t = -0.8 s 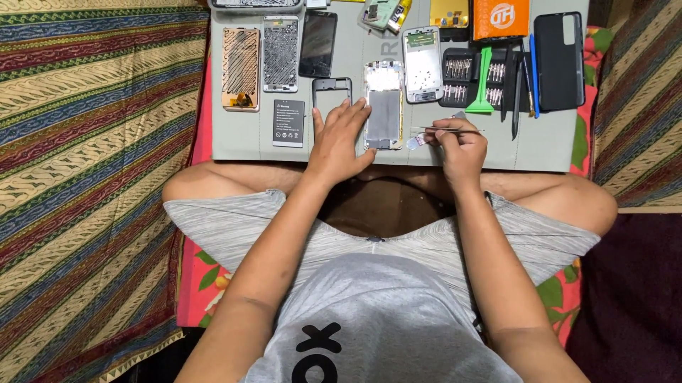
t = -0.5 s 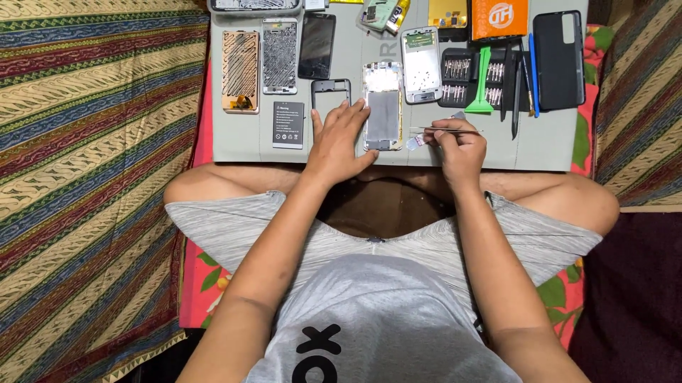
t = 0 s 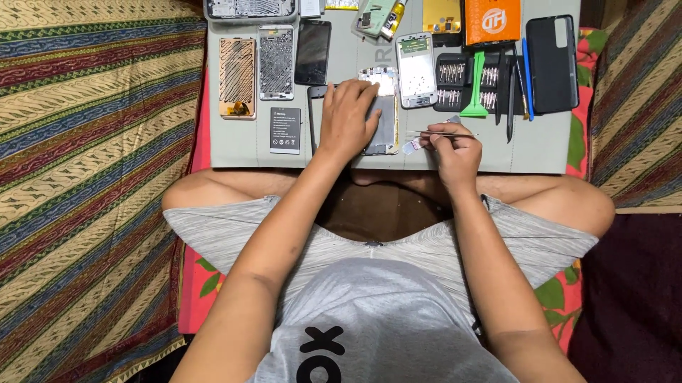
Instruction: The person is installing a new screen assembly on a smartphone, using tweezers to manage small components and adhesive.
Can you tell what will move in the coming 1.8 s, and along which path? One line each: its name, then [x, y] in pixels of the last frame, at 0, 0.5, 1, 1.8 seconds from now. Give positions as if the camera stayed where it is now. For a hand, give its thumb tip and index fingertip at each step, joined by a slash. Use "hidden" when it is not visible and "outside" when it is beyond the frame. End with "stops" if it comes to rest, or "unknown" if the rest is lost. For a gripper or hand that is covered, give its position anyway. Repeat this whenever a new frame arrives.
metal tweezers: [443, 134] [437, 117] [412, 104] [416, 106]
right hand: [434, 137]/[431, 130] [423, 121]/[420, 111] [404, 103]/[403, 95] [408, 104]/[406, 95]

